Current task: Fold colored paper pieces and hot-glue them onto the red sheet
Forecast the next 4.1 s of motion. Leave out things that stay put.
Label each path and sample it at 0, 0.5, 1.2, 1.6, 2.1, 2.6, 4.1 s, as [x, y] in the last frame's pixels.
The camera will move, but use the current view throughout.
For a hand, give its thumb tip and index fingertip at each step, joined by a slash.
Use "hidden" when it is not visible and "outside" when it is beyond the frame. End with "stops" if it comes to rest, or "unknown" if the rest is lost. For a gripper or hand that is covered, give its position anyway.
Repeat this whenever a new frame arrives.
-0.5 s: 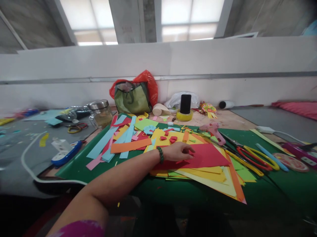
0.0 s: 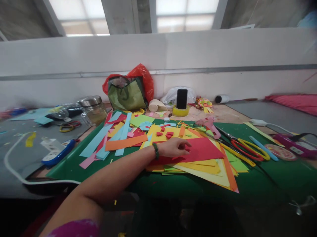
small red folded paper piece: [187, 147] [178, 147] [178, 147] [178, 147] hidden hidden hidden
left hand: [189, 153]/[191, 149] [174, 127]/[178, 124] [170, 127]/[172, 113] [172, 123]/[171, 126] [148, 108]/[153, 122] [165, 114]/[165, 118] outside

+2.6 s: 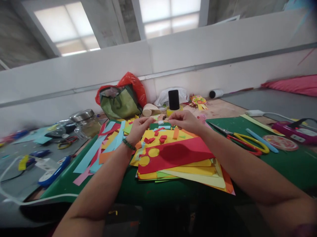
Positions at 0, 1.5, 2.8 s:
light blue folded paper rosette: [139, 132] [139, 132] [160, 130]
left hand: [154, 119]/[156, 123] outside [165, 130]/[160, 113]

